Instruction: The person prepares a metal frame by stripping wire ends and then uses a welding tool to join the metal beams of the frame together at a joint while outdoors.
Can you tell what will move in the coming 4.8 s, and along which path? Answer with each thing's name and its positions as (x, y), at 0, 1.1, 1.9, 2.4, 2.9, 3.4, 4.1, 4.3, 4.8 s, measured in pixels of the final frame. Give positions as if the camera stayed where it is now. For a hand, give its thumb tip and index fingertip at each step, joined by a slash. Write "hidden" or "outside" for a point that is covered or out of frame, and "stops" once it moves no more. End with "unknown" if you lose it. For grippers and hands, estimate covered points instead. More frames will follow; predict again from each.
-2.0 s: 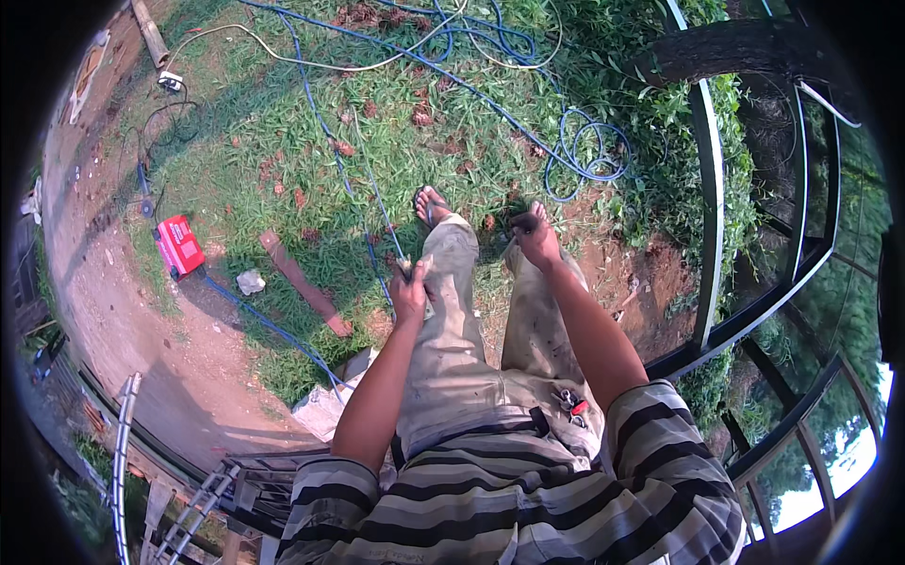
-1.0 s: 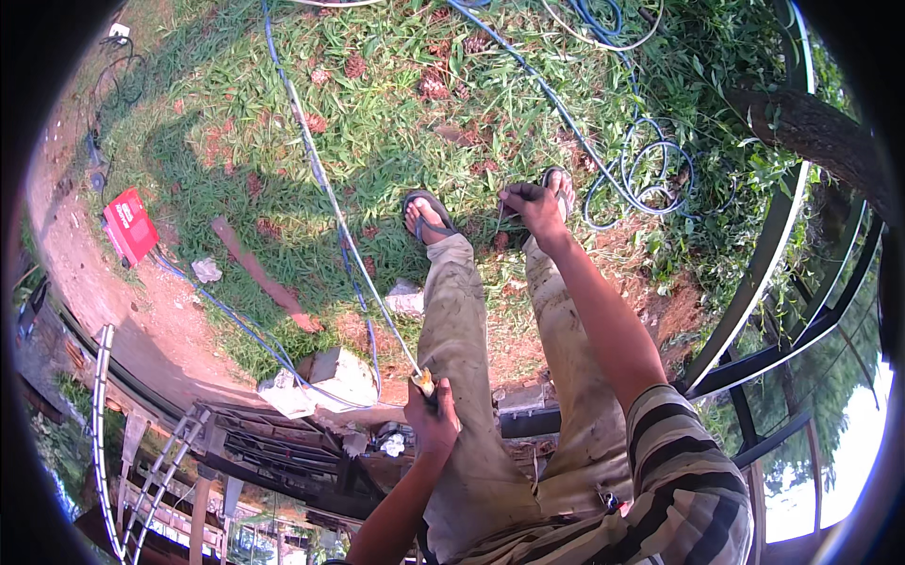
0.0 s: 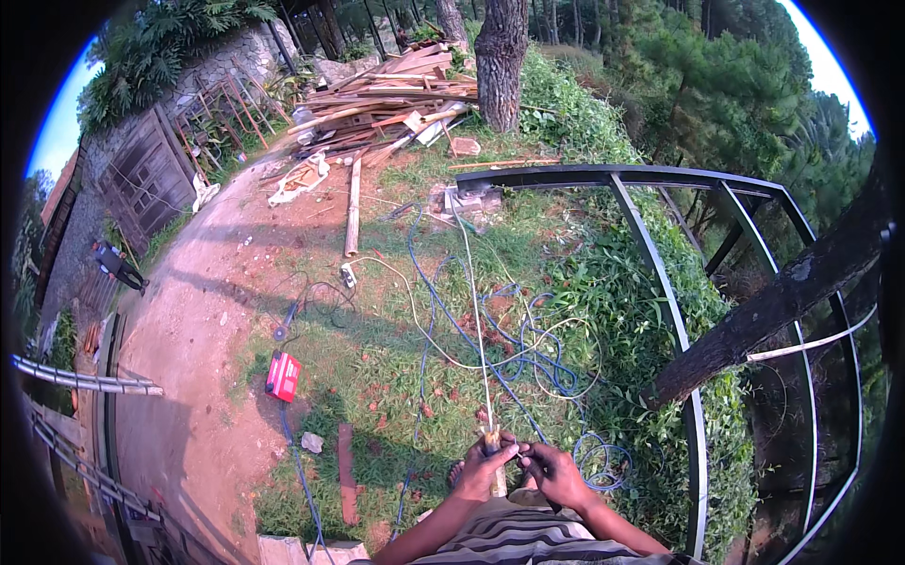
long hooked metal rod with yellow handle: (479, 336) (490, 291) (484, 298) (482, 289) (454, 280) (476, 260) (469, 298) (473, 304) (457, 302)
left hand: (513, 448)/(513, 439) (523, 435)/(524, 432) (502, 466)/(523, 451) (504, 476)/(525, 459) (522, 473)/(526, 466) (526, 469)/(527, 461) (535, 455)/(533, 455) (538, 455)/(537, 449) (534, 444)/(533, 439)
right hand: (526, 462)/(525, 454) (522, 440)/(515, 439) (530, 468)/(525, 460) (534, 470)/(525, 464) (532, 476)/(526, 469) (526, 467)/(523, 465) (536, 455)/(529, 449) (539, 456)/(540, 463) (529, 449)/(528, 455)

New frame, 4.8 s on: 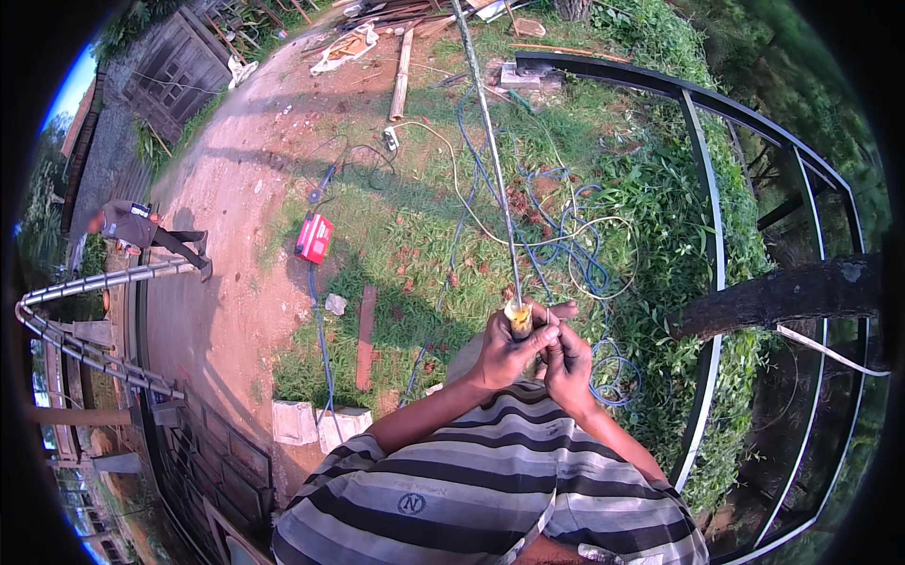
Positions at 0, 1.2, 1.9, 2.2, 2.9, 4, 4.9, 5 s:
long hooked metal rod with yellow handle: (493, 155) (346, 55) (397, 43) (398, 37) (402, 83) (439, 74) stops
left hand: (552, 329)/(552, 323) (393, 97)/(393, 99) (414, 61)/(413, 62) (411, 48)/(411, 52) (421, 91)/(418, 92) (432, 96)/(428, 96) stops
right hand: (545, 334)/(543, 340) (394, 109)/(391, 114) (418, 56)/(416, 56) (418, 44)/(417, 44) (448, 87)/(443, 76) (458, 83)/(460, 87) stops

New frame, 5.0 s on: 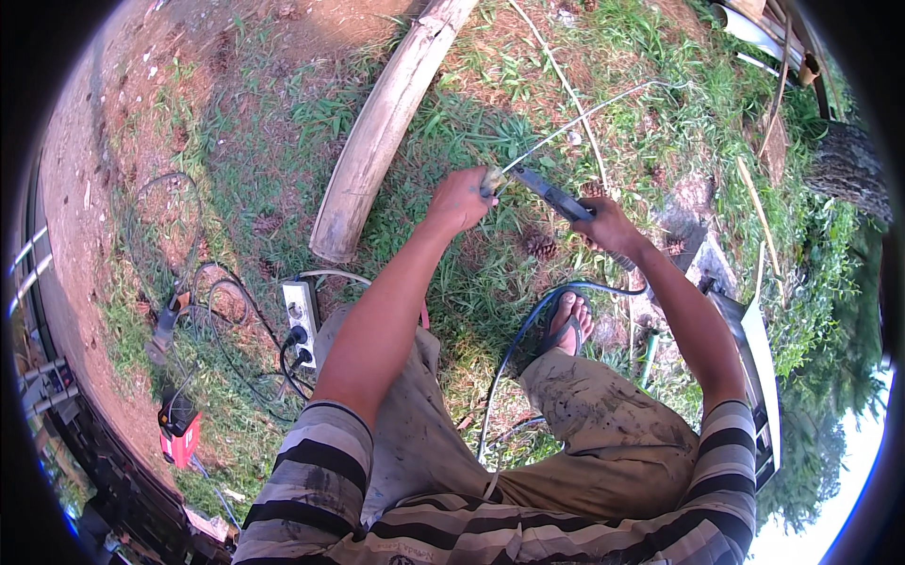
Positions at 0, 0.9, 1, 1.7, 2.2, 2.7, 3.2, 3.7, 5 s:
long hooked metal rod with yellow handle: (563, 129) (608, 95) (634, 112) (603, 233) (600, 240) (593, 238) (608, 293) (651, 331) (653, 340)
black welding electrode holder with blue cable: (564, 203) (724, 333) (727, 366) (694, 384) (701, 367) stops
left hand: (497, 200)/(484, 187) (530, 175)/(506, 161) (542, 187)/(517, 173) (505, 296)/(481, 282) (498, 308)/(471, 290) (490, 311)/(465, 295) (506, 338)/(488, 319) (580, 350)/(573, 325) (586, 357)/(577, 335)
right hand: (579, 229)/(577, 219) (710, 345)/(738, 331) (714, 372)/(739, 370) (676, 390)/(687, 394) (683, 373)/(678, 376) stops

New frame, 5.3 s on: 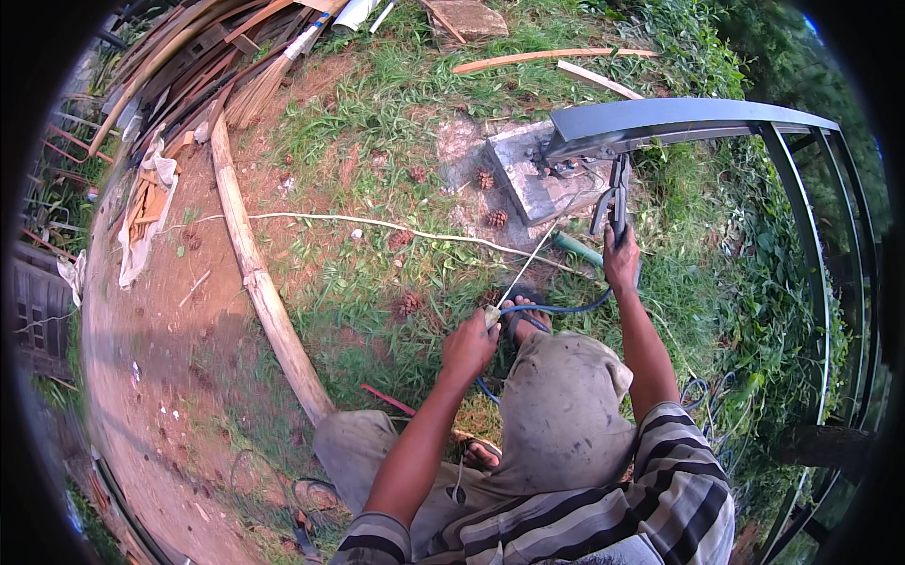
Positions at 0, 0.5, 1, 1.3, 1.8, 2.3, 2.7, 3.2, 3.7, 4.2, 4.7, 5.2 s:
left hand: (500, 326)/(481, 322) (499, 326)/(482, 321) (500, 326)/(482, 321) (500, 327)/(482, 322) (505, 323)/(487, 318) (507, 325)/(490, 320) (506, 328)/(489, 322) (508, 327)/(491, 322) (510, 325)/(490, 320) (511, 325)/(491, 321) (513, 328)/(490, 324) (521, 328)/(490, 324)

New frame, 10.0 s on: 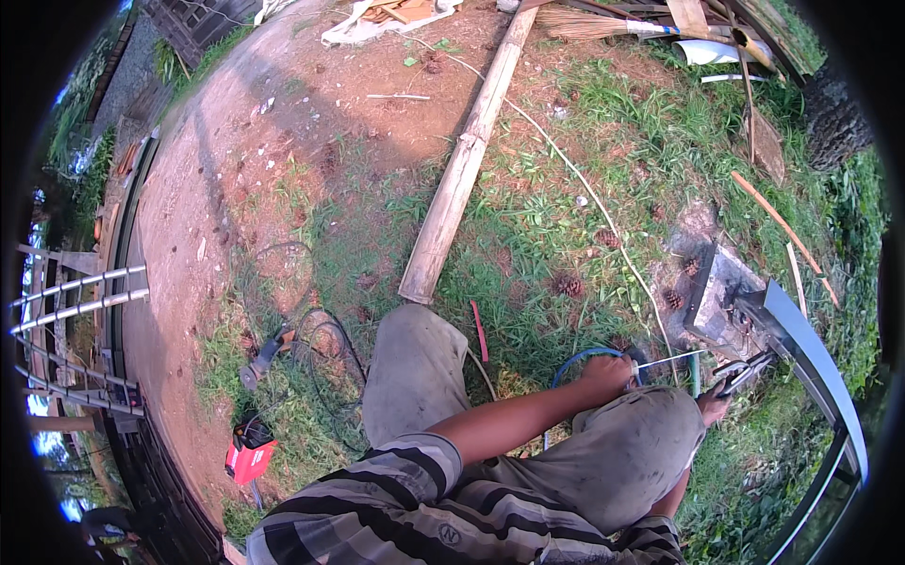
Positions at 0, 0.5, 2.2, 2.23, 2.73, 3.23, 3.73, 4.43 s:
long hooked metal rod with yellow handle: (672, 357) (677, 357) (679, 358) (680, 358) (678, 356) (680, 355) (690, 360) (602, 192)
black welding electrode holder with blue cable: (738, 379) (739, 374) (739, 378) (739, 377) (740, 374) (739, 378) (745, 438) (742, 426)
left hand: (626, 377)/(618, 365) (628, 380)/(620, 368) (629, 384)/(614, 370) (630, 383)/(614, 368) (631, 379)/(615, 366) (628, 380)/(615, 367) (619, 382)/(616, 370) (501, 318)/(487, 302)
right hand: (725, 379)/(725, 387) (727, 375)/(724, 386) (724, 379)/(721, 390) (724, 378)/(721, 389) (724, 377)/(724, 386) (725, 378)/(723, 388) (740, 431)/(731, 430) (733, 424)/(721, 425)

